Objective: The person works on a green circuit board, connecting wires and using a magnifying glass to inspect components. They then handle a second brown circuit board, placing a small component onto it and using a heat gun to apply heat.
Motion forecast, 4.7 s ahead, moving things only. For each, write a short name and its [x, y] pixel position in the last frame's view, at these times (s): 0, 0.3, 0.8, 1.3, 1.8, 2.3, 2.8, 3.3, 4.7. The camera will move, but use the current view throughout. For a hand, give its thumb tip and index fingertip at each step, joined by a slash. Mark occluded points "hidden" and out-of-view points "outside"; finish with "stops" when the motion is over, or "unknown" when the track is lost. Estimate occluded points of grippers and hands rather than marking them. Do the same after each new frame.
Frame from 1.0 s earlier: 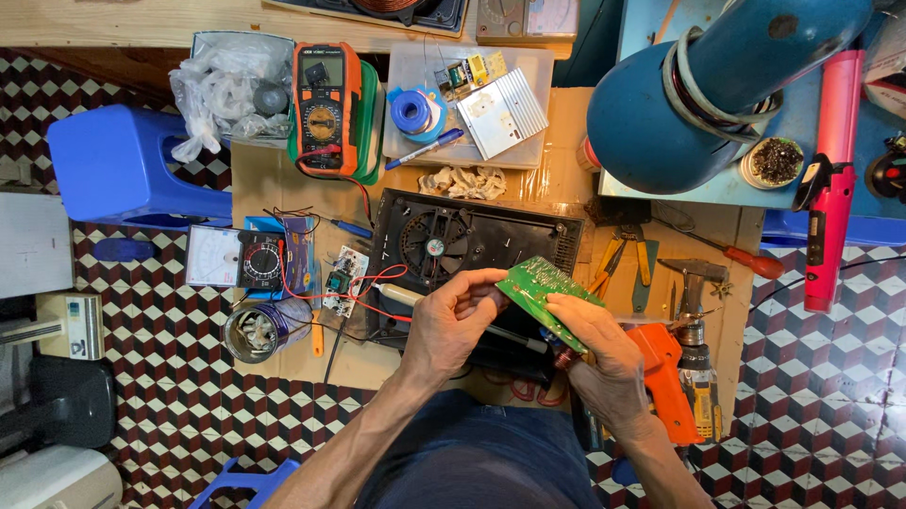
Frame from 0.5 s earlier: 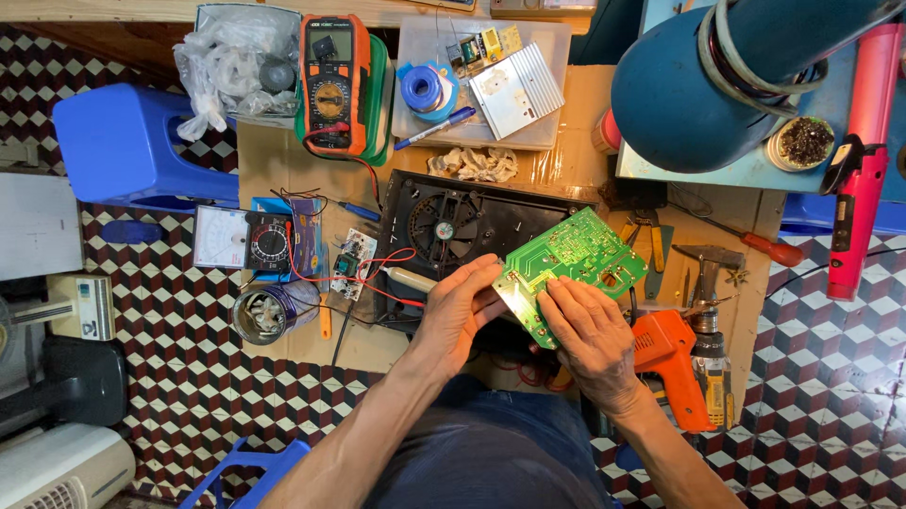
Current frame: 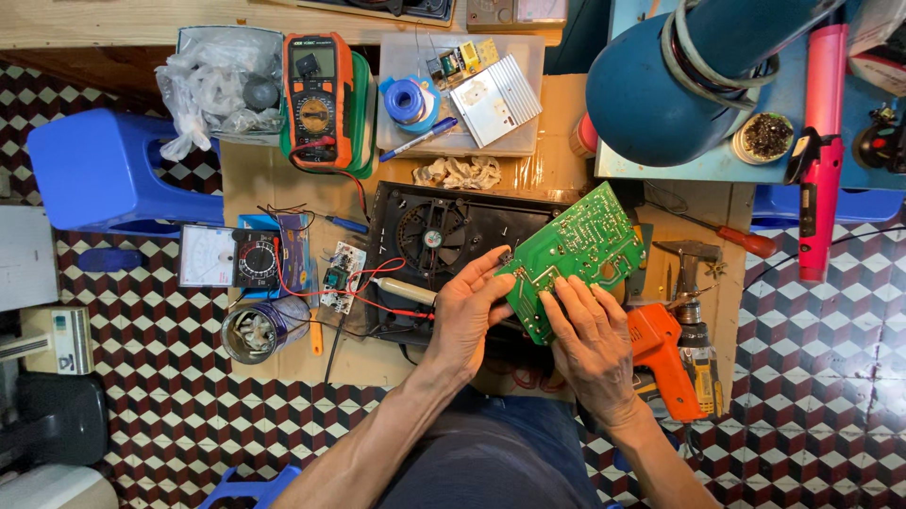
green circuit board: [572, 260] [586, 253] [611, 249] [611, 242] [607, 241] [606, 241] [603, 243] [603, 250] [522, 247]
orange soldering gun: [658, 349] [658, 349] [658, 349] [658, 349] [658, 349] [658, 349] [658, 349] [658, 349] [789, 379]
left hand: [506, 276]/[508, 250] [526, 269]/[530, 235] [530, 245]/[539, 225] [535, 227]/[541, 209] [530, 222]/[539, 203] [529, 217]/[536, 197] [527, 212]/[533, 194] [527, 219]/[532, 198] [447, 242]/[449, 221]
right hand: [556, 328]/[550, 294] [605, 316]/[616, 292] [600, 270]/[602, 250] [599, 259]/[603, 243] [593, 258]/[600, 242] [591, 260]/[599, 242] [589, 263]/[594, 249] [593, 273]/[588, 260] [772, 404]/[807, 367]

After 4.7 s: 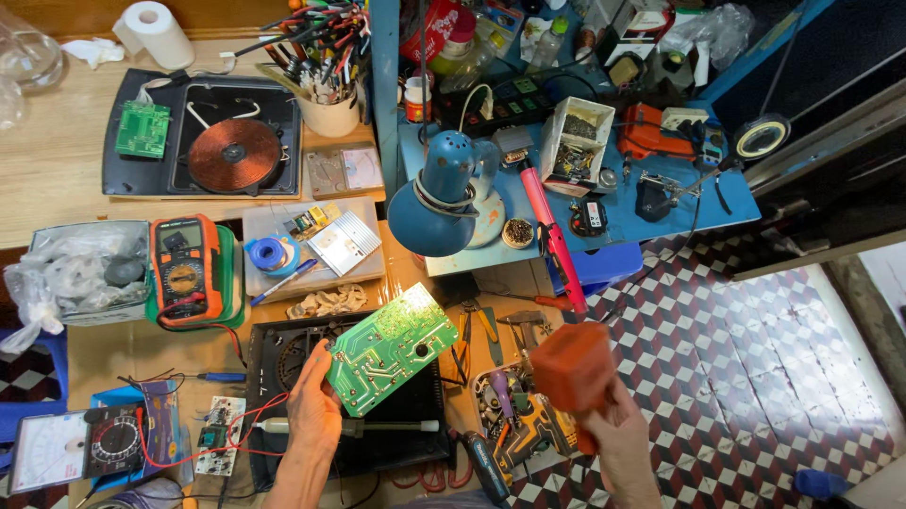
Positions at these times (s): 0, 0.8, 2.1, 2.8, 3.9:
green circuit board: [391, 348] [395, 368] [412, 363] stops
orange soldering gun: [576, 376] [567, 292] stops
left hand: [324, 359]/[323, 343] [325, 388]/[320, 370] [340, 370]/[341, 354] stops
right hand: [577, 399]/[590, 367] [535, 289]/[541, 291] stops

